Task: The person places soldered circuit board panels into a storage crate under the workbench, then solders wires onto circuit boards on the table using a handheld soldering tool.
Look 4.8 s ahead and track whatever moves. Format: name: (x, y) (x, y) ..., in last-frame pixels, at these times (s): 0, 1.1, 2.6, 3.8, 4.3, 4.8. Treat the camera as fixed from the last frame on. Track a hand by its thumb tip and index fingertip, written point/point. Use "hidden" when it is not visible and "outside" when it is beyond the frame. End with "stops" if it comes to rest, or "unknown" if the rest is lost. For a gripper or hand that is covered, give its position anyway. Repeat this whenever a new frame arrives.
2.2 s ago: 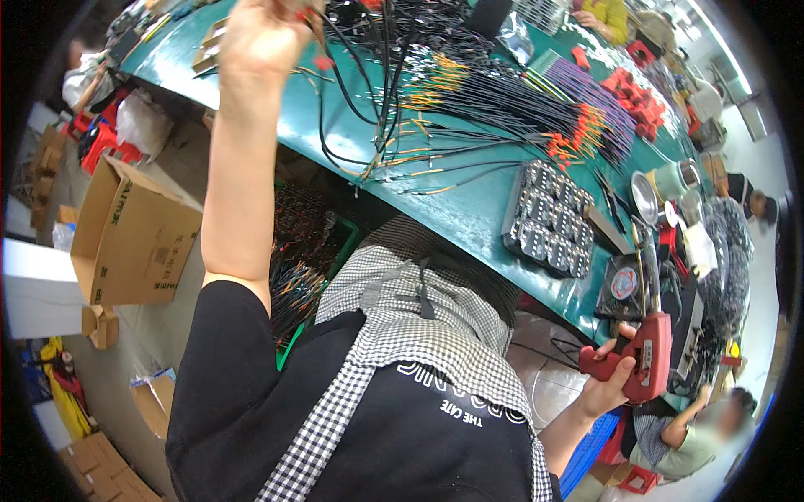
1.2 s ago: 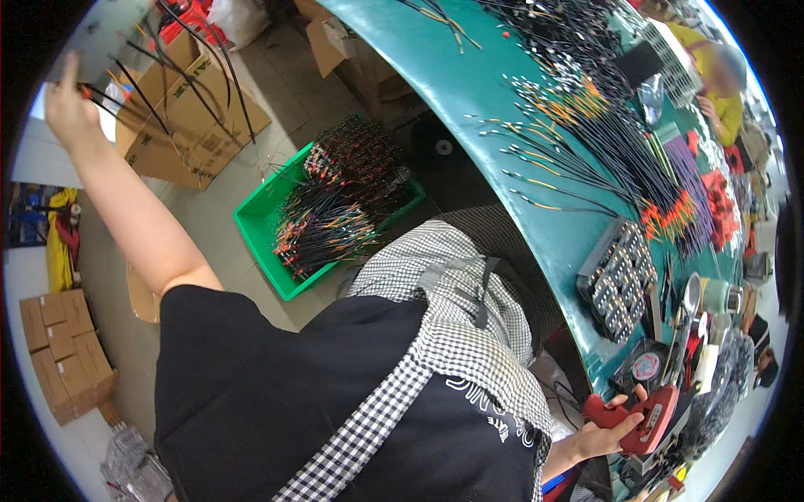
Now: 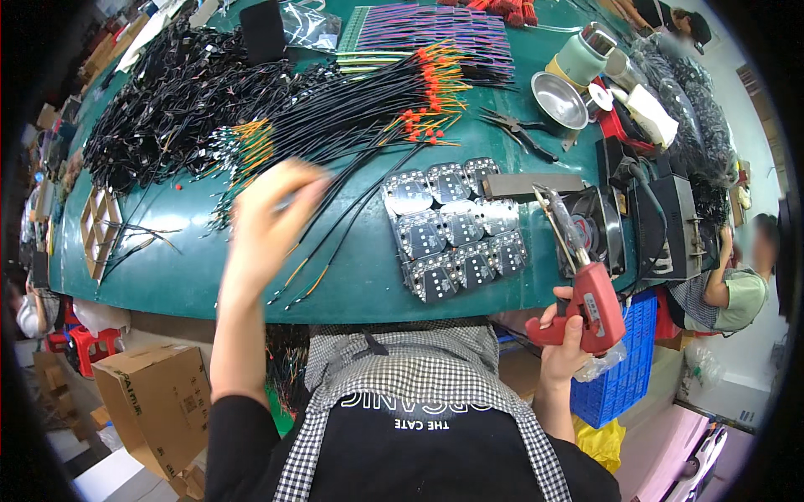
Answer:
red soldering gun: (594, 301) (547, 280) (531, 290) (543, 290) (538, 287) (541, 300)
left hand: (307, 198)/(308, 190) (394, 229)/(387, 226) (394, 219)/(390, 218) (400, 227)/(400, 215) stops
right hand: (576, 316)/(579, 287) (536, 310)/(517, 271) (506, 322)/(503, 280) (524, 324)/(511, 286) (525, 310)/(506, 290) (511, 335)/(514, 286)

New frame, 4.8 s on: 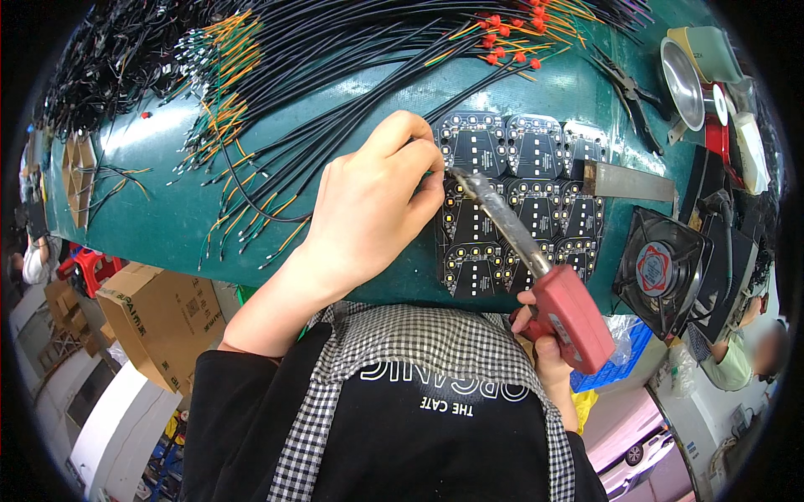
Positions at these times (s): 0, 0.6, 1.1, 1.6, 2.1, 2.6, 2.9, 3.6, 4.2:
red soldering gun: (568, 310) (612, 314) (638, 327) (613, 328) (571, 344) (562, 339) (557, 339) (575, 347) (566, 347)
black cable with red grommet: (276, 218) (296, 228) stops
black cable with red grommet: hidden hidden (402, 55) (257, 169) (284, 175) stops
left hand: (425, 177)/(429, 170) (449, 123)/(448, 109) (550, 53)/(542, 43) (400, 214)/(424, 189) (429, 240)/(424, 232) (437, 227)/(426, 220) (437, 226)/(428, 220) (430, 249)/(432, 233) (427, 243)/(419, 241)
right hand: (523, 346)/(543, 273) (588, 349)/(574, 279) (615, 352)/(620, 288) (584, 364)/(572, 291) (538, 379)/(531, 317) (523, 369)/(535, 303) (515, 366)/(536, 306) (548, 380)/(537, 316) (533, 378)/(538, 308)

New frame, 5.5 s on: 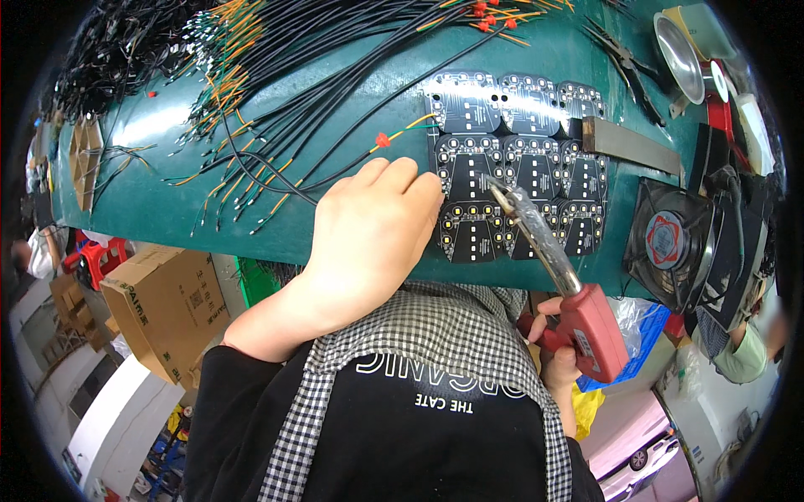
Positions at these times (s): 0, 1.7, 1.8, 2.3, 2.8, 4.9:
red soldering gun: (592, 325) (622, 341) (619, 341) (569, 357) (561, 348) (557, 342)
black cable with red grommet: (274, 171) (297, 184) stops
right hand: (565, 360)/(550, 296) (594, 371)/(602, 298) (589, 372)/(595, 298) (535, 386)/(533, 330) (521, 374)/(534, 322) (513, 369)/(530, 320)

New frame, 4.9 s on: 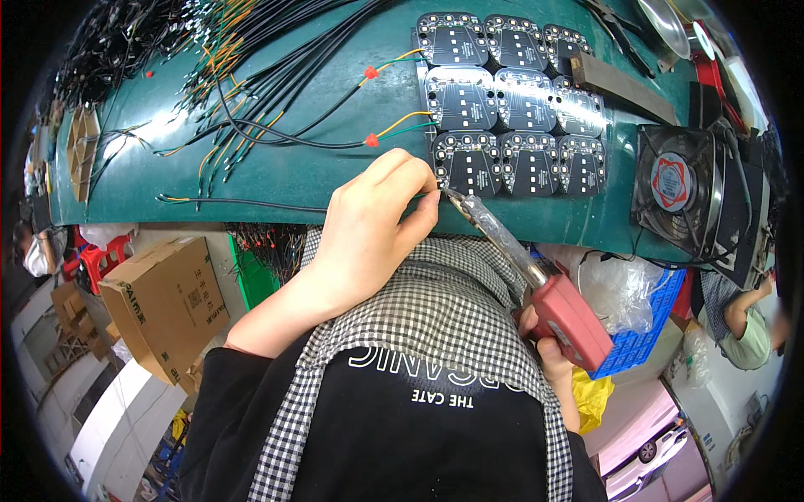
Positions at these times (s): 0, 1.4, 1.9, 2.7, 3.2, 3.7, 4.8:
red soldering gun: (567, 315) (620, 301) (630, 308) (617, 320) (621, 321) (596, 323) (599, 321)
black cable with red grommet: hidden (329, 62) (357, 40) (326, 80) (321, 89) (316, 83) (319, 76)
left hand: (428, 202)/(423, 193) outside (477, 1)/outside (462, 218)/(491, 189) (460, 219)/(493, 198) (457, 206)/(481, 183) (466, 199)/(481, 182)
right hand: (520, 347)/(534, 294) (596, 337)/(588, 267) (605, 337)/(610, 274) (595, 352)/(590, 282) (597, 349)/(593, 280) (565, 352)/(556, 295) (575, 346)/(561, 290)

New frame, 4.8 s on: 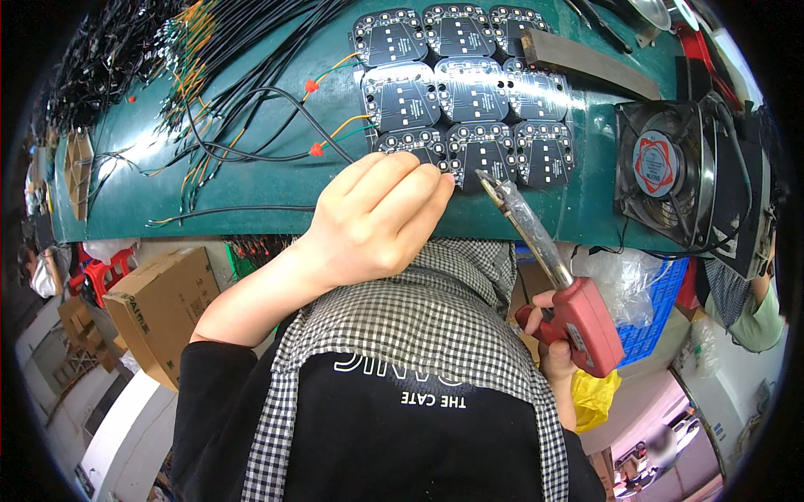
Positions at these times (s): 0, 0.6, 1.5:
red soldering gun: (584, 320) (571, 320) (602, 303)
black cable with red grommet: (276, 90) (277, 97) (291, 105)
left hand: (425, 199)/(437, 180) (432, 206)/(441, 188) outside
right hand: (555, 349)/(544, 288) (522, 348)/(539, 289) (574, 338)/(559, 271)

